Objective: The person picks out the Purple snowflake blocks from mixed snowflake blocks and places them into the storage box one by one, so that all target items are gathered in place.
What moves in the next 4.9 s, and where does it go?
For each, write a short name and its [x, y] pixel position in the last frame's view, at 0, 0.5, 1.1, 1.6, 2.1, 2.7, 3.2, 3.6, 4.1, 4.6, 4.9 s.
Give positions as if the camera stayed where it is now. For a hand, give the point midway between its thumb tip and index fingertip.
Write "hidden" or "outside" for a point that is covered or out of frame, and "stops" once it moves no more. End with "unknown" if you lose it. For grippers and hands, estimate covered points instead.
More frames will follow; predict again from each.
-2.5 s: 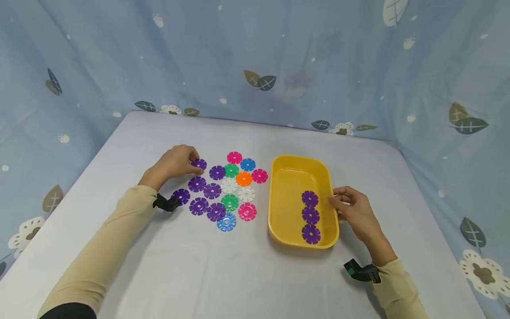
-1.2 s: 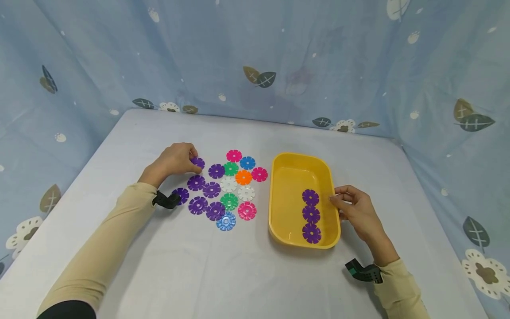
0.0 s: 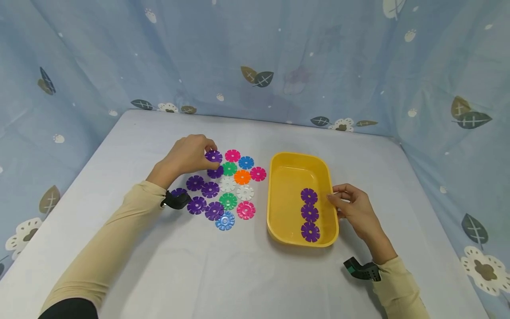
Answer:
purple snowflake block: [214, 157] [240, 154] [282, 158] [302, 167] [310, 172] [314, 177] [314, 179] [313, 180] [309, 180] stops
left hand: [215, 160] [242, 158] [285, 162] [304, 170] [311, 177] [314, 179] [314, 180] [316, 180] [317, 174] [246, 140] [196, 162]

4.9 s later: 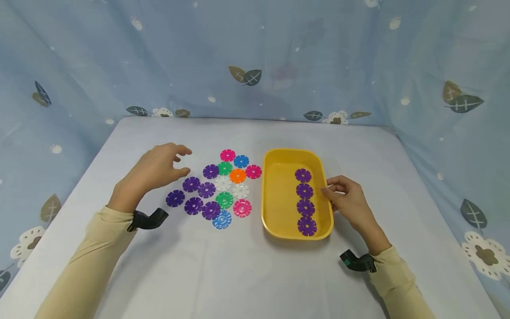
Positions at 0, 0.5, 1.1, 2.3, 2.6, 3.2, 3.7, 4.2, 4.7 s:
purple snowflake block: [175, 198] [175, 197] [175, 197] [173, 197] [171, 197] [172, 195] [182, 187] [199, 181] [224, 179]
left hand: [188, 163] [174, 194] [174, 197] [172, 198] [171, 198] [174, 196] [184, 189] [203, 183] [229, 182]

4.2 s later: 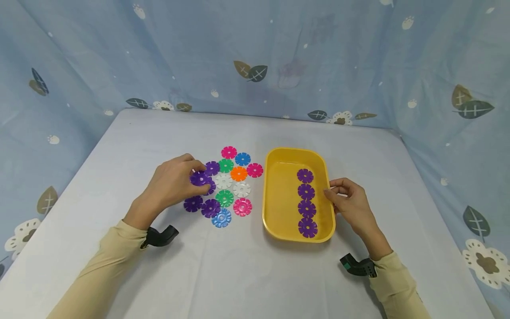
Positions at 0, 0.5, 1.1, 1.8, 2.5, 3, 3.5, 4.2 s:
purple snowflake block: [200, 178] [226, 177] [258, 180] [293, 200] [291, 217] [289, 222] [290, 222] [286, 225]
left hand: [204, 181] [230, 181] [265, 184] [300, 207] [293, 224] [293, 231] [294, 231] [266, 191]

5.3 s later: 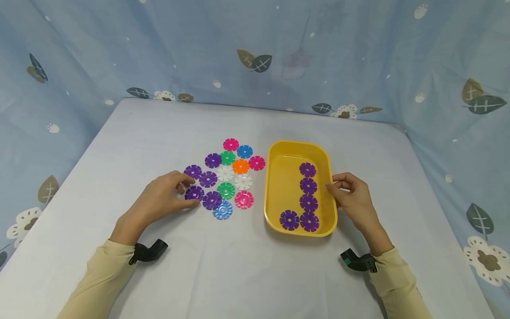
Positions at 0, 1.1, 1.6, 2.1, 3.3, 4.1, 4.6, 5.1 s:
purple snowflake block: [194, 194] [193, 195] [191, 195] [191, 188] [249, 170] [289, 191] [293, 197] [295, 201]
left hand: [192, 195] [193, 197] [191, 198] [192, 191] [252, 175] [295, 197] [296, 202] [296, 207]

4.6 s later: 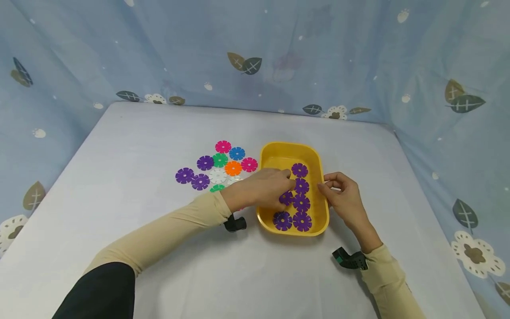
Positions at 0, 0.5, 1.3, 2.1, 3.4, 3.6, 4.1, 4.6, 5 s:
left hand: [289, 202] [289, 207] [288, 207] [287, 209] [179, 176] stops

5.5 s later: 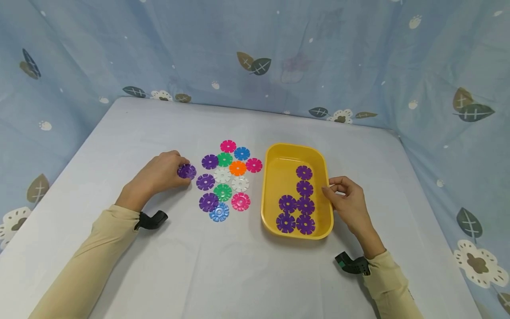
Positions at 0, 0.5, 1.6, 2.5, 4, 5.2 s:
purple snowflake block: [186, 171] [184, 172] [208, 166] [265, 170] [292, 185] [290, 186]
left hand: [184, 174] [182, 175] [210, 169] [269, 174] [293, 191] [277, 162]

